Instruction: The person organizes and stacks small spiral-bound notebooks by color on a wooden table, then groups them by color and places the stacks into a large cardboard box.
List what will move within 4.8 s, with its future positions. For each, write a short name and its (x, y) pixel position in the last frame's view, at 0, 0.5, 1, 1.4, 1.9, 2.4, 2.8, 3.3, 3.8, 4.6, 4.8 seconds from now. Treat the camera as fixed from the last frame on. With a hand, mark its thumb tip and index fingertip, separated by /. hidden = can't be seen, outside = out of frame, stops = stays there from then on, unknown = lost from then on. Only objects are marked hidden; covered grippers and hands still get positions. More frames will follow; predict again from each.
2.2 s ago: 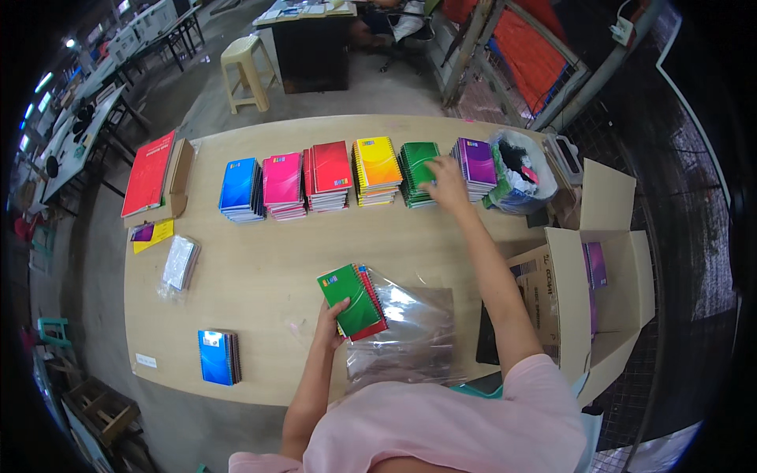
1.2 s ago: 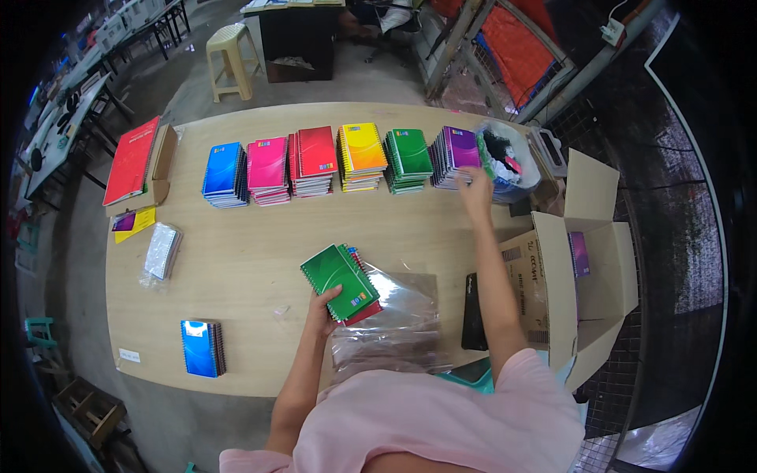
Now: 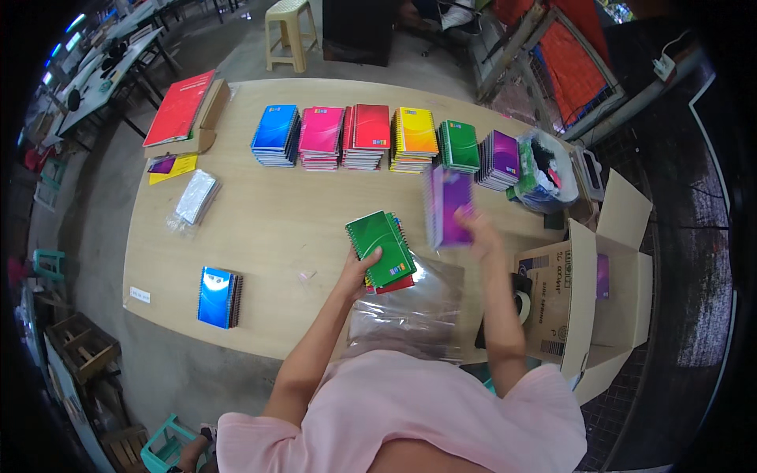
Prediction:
bundle of assorted spiral notebooks: (381, 251) (384, 299) (316, 256) (325, 259) (324, 263) (326, 260) (328, 257) (346, 258) (388, 275) (368, 291) (371, 292)
left hand: (382, 251)/(382, 238) (376, 304)/(392, 270) (342, 272)/(306, 231) (352, 273)/(312, 233) (347, 272)/(312, 248) (344, 270)/(316, 248) (341, 268)/(318, 249) (343, 268)/(326, 241) (371, 267)/(369, 255) (368, 288)/(347, 271) (356, 282)/(351, 273)
right hand: (457, 208)/(456, 200) (408, 259)/(379, 259) (336, 272)/(340, 211) (344, 274)/(348, 219) (337, 285)/(343, 233) (327, 281)/(341, 238) (326, 281)/(343, 237) (367, 241)/(348, 232) (415, 238)/(376, 243) (399, 243)/(354, 246) (402, 246)/(354, 250)

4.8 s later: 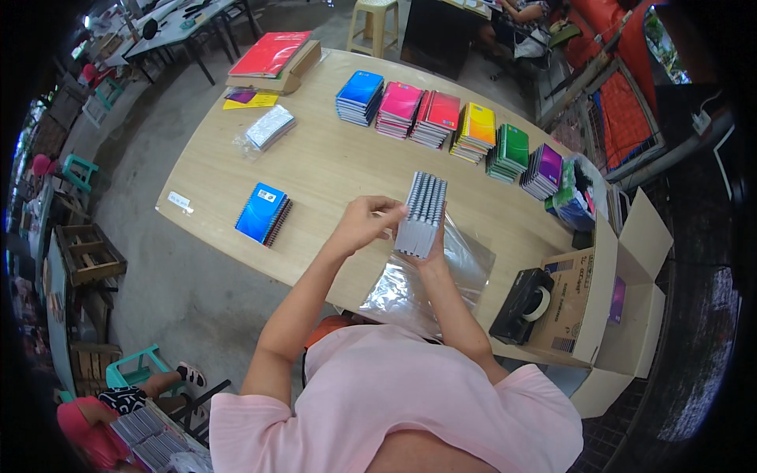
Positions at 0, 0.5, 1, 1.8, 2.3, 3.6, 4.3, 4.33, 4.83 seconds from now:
bundle of assorted spiral notebooks: (421, 214) (371, 217) (353, 227) (325, 219) (254, 208) (265, 192) stops
left hand: (406, 211)/(399, 210) (371, 240)/(347, 202) (360, 245)/(341, 218) (314, 227)/(305, 216) (245, 213)/(245, 223) (350, 99)/(340, 86) (351, 97)/(366, 89) (352, 95)/(364, 86) (327, 115)/(335, 113)
right hand: (447, 203)/(404, 198) (362, 240)/(378, 207) (343, 248)/(362, 212) (316, 204)/(331, 199) (238, 199)/(272, 189) (483, 162)/(484, 102) (397, 185)/(398, 172) (399, 176)/(400, 164) (397, 106)/(421, 100)

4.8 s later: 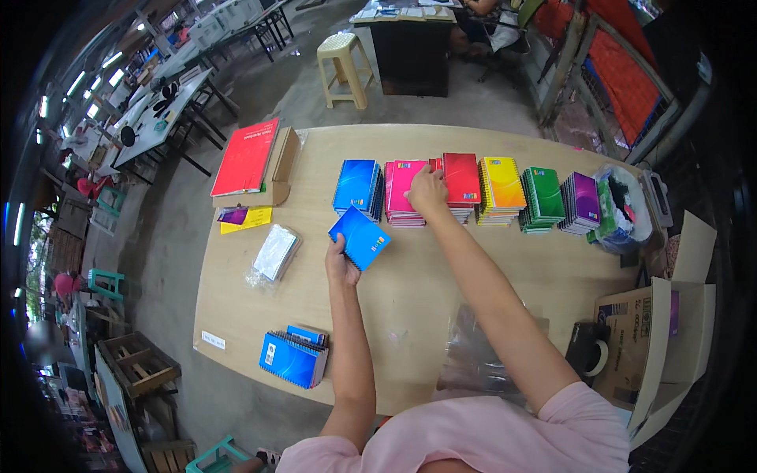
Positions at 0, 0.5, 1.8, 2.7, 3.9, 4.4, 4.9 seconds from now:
bundle of assorted spiral notebooks: (360, 238) (390, 254) (413, 260) (447, 277) (460, 278) (466, 276) (477, 301)
pink spiral notebook: (406, 187) (401, 210) hidden hidden hidden hidden hidden
red spiral notebook: (461, 179) (461, 179) (443, 217) hidden hidden hidden hidden
green spiral notebook: (544, 193) (544, 193) (544, 193) (544, 193) (545, 193) (519, 236) hidden
left hand: (337, 229)/(345, 219) (359, 240)/(376, 231) (413, 260)/(405, 239) (446, 288)/(448, 267) (459, 282)/(459, 267) (465, 277)/(464, 262) (474, 306)/(473, 290)
right hand: (411, 189)/(434, 171) (403, 211)/(414, 199) (458, 216)/(459, 204) (494, 195)/(504, 181) (537, 210)/(546, 198) (524, 270)/(530, 239) (596, 207)/(601, 208)

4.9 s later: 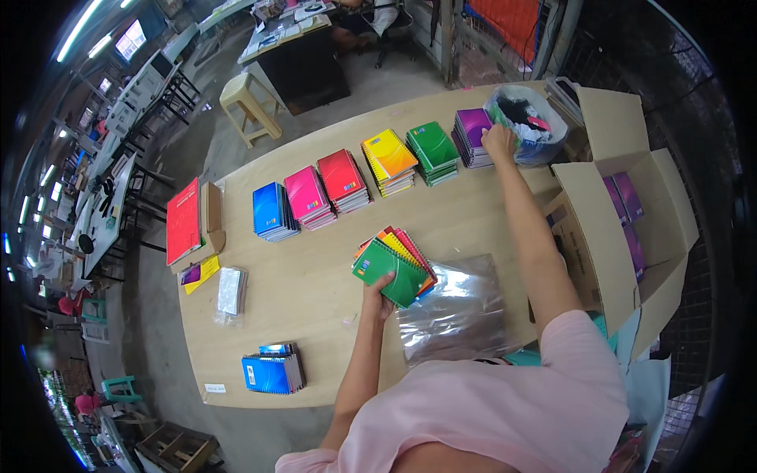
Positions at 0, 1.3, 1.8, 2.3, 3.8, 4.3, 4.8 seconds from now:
bundle of assorted spiral notebooks: (394, 268) (388, 324) (364, 317) (361, 326) (358, 331) (305, 353) (250, 378)
left hand: (391, 273)/(387, 261) (401, 341)/(386, 314) (381, 340)/(337, 305) (380, 337)/(333, 318) (383, 336)/(345, 317) (305, 377)/(292, 367) (247, 398)/(250, 398)
right hand: (482, 132)/(488, 131) (400, 277)/(395, 263) (385, 337)/(364, 291) (368, 348)/(358, 300) (366, 349)/(344, 325) (289, 348)/(292, 328) (232, 365)/(246, 358)

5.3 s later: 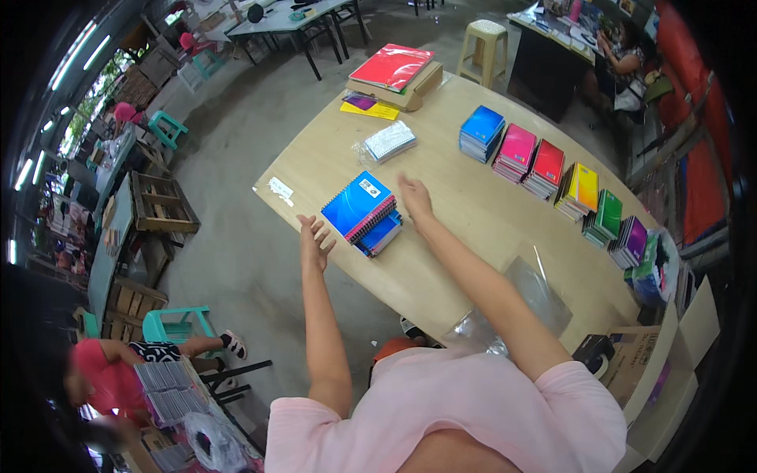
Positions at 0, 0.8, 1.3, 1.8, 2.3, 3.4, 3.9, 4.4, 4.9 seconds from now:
bundle of assorted spiral notebooks: hidden hidden hidden (481, 122) (459, 170) (492, 200) (507, 216) (520, 220) (542, 244)
yellow spiral notebook: (582, 187) (582, 187) (582, 187) (582, 187) (582, 187) (582, 187) (586, 188) (583, 192) (553, 238)
left hand: (307, 212)/(320, 216) (323, 219)/(334, 218) (485, 191)/(478, 183) (480, 124)/(470, 113) (451, 158)/(456, 158) (489, 190)/(493, 189) (506, 216)/(508, 206) (516, 211)/(520, 204) (533, 221)/(542, 231)
right hand: (390, 179)/(401, 188) (387, 222)/(412, 215) (493, 235)/(489, 239) (531, 189)/(533, 189) (506, 153)/(511, 139) (541, 174)/(548, 162) (590, 197)/(595, 195) (583, 198)/(595, 198) (593, 215)/(597, 218)

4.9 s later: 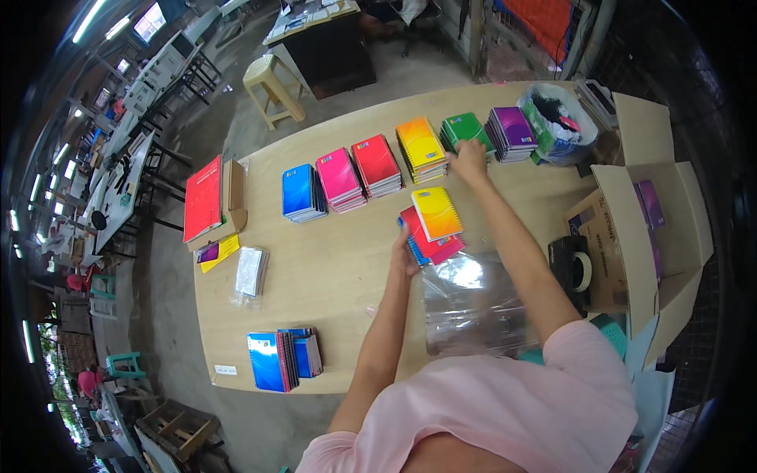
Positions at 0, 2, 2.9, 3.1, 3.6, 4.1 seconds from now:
bundle of assorted spiral notebooks: (432, 229) (421, 257) (380, 261) (402, 275) (383, 289) (406, 264)
pink spiral notebook: (338, 174) (338, 174) (355, 207) (407, 272) hidden hidden
left hand: (404, 224)/(422, 218) (397, 250)/(414, 244) (364, 263)/(375, 255) (375, 265)/(399, 259) (376, 296)/(372, 280) (418, 277)/(390, 251)
right hand: (451, 155)/(458, 152) (436, 228)/(418, 230) (385, 201)/(377, 199) (400, 249)/(402, 250) (382, 264)/(391, 223) (407, 286)/(410, 241)

